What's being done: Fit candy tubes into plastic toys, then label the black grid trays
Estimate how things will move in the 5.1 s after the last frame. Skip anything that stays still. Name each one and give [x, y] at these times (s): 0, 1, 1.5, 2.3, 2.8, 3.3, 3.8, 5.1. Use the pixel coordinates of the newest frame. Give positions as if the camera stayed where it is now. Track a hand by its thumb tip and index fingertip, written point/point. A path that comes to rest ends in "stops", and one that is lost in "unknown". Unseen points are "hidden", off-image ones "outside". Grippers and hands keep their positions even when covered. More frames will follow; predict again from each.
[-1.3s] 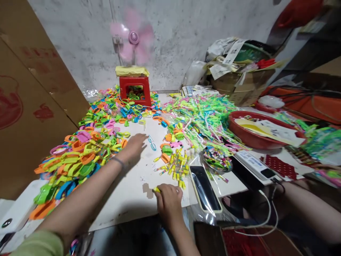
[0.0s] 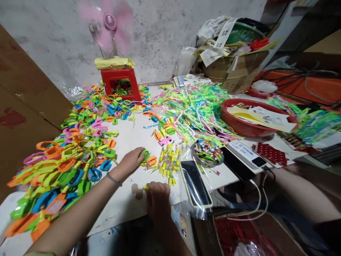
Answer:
yellow candy tube: [146, 188] [136, 204] [137, 211] [130, 217] hidden hidden hidden hidden
green plastic toy watch: [145, 155] [123, 193] [119, 215] [117, 216] hidden hidden hidden hidden
orange plastic toy watch: hidden [124, 196] [124, 196] [124, 196] [124, 196] [133, 192] [112, 209] hidden
yellow candy tube: hidden hidden hidden hidden hidden [152, 183] [141, 204] hidden
left hand: [145, 154]/[147, 151] [114, 196]/[122, 179] [117, 229]/[126, 198] [119, 221]/[127, 202] [62, 151]/[58, 139] [142, 188]/[143, 185] [126, 206]/[130, 190] [77, 148]/[65, 136]
right hand: [151, 191]/[145, 187] [135, 207]/[135, 199] [139, 216]/[136, 209] [131, 217]/[135, 225] [145, 179]/[145, 176] [153, 186]/[150, 182] [141, 207]/[138, 201] [147, 176]/[151, 171]

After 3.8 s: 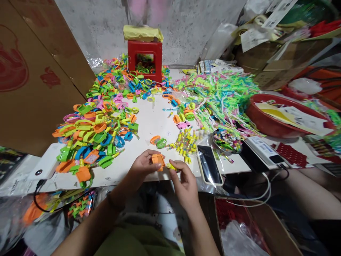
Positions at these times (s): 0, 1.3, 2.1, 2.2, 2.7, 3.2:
orange plastic toy watch: [155, 139] [155, 139] [150, 149] [152, 151] [153, 164] [151, 170]
yellow candy tube: hidden hidden [164, 157] [163, 158] [168, 164] [163, 170]
left hand: [161, 164]/[159, 156] [116, 112]/[105, 99] [152, 141]/[150, 147] [155, 148]/[150, 147] [160, 172]/[159, 158] [160, 171]/[156, 171]
right hand: [172, 168]/[169, 164] [167, 150]/[170, 147] [167, 160]/[166, 159] [167, 162]/[165, 160] [168, 166]/[166, 163] [166, 171]/[161, 164]

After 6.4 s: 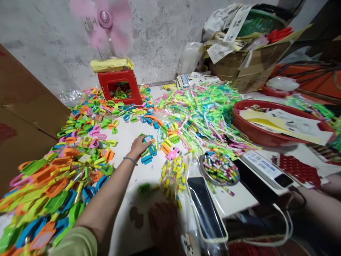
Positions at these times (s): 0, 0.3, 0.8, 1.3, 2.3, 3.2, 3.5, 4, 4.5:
blue plastic toy watch: [147, 159] [147, 183] [119, 204] outside outside outside outside outside outside
yellow candy tube: hidden hidden hidden [141, 247] outside outside outside outside outside
blue plastic toy watch: [152, 150] [156, 168] [148, 184] stops
blue plastic toy watch: [149, 139] [149, 158] [155, 169] stops
left hand: [152, 141]/[148, 137] [148, 159]/[147, 159] [120, 200]/[122, 195] outside/[124, 224] outside outside outside outside outside
right hand: [148, 209]/[148, 209] [155, 206]/[152, 202] [150, 193]/[152, 190] [132, 244]/[133, 237] outside outside outside outside outside

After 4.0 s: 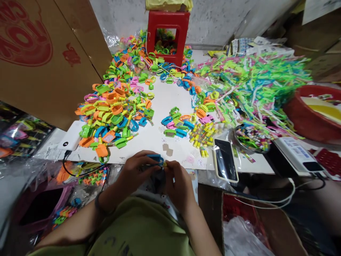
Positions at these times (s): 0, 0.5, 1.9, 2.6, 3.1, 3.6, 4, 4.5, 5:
green plastic toy watch: [169, 132] [169, 132] [169, 132] [165, 140] [163, 135] [161, 134] [167, 144] [166, 153] [163, 158]
blue plastic toy watch: [155, 159] [155, 160] [84, 97] stops
yellow candy tube: hidden hidden hidden hidden hidden [178, 142] [180, 150] [186, 159] [175, 160]
left hand: [158, 167]/[157, 164] [158, 167]/[158, 165] [148, 116]/[150, 111] [167, 141]/[164, 142] [168, 139]/[167, 138] [169, 139]/[167, 128] [173, 151]/[167, 138] [179, 164]/[176, 146] [175, 167]/[173, 157]
right hand: [167, 168]/[164, 167] [163, 168]/[163, 165] [191, 143]/[191, 139] [191, 148]/[189, 143] [191, 146]/[188, 142] [175, 143]/[176, 139] [179, 152]/[176, 146] [188, 162]/[184, 153] [177, 166]/[175, 162]

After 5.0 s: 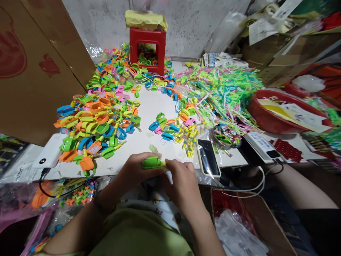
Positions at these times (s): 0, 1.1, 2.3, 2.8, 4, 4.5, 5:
blue plastic toy watch: [167, 136] [167, 136] [149, 149] [152, 152] [152, 161] [130, 143] [87, 97]
yellow candy tube: hidden hidden [154, 157] [168, 159] [166, 161] [143, 142] hidden
left hand: [162, 170]/[160, 160] [150, 122]/[150, 118] [153, 148]/[155, 138] [157, 152]/[155, 146] [161, 167]/[161, 152] [138, 143]/[137, 134] [155, 128]/[155, 124]
right hand: [165, 169]/[162, 165] [177, 141]/[174, 139] [156, 157]/[153, 156] [168, 161]/[165, 158] [167, 166]/[164, 162] [174, 156]/[175, 148] [175, 138]/[173, 137]

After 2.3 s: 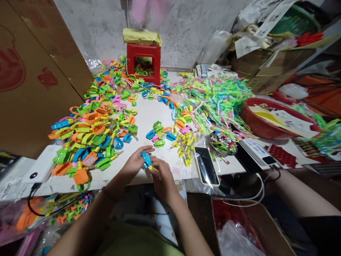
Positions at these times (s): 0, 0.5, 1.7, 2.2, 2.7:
blue plastic toy watch: [147, 159] [149, 163] [149, 173] [126, 154] [84, 110]
yellow candy tube: [151, 168] [165, 170] [163, 173] [140, 153] hidden
left hand: [150, 158]/[152, 148] [154, 163]/[152, 156] [158, 179]/[157, 163] [135, 154]/[134, 145] [152, 138]/[152, 133]
right hand: [153, 168]/[150, 167] [165, 173]/[162, 169] [164, 178]/[161, 174] [172, 166]/[172, 158] [172, 147]/[170, 146]

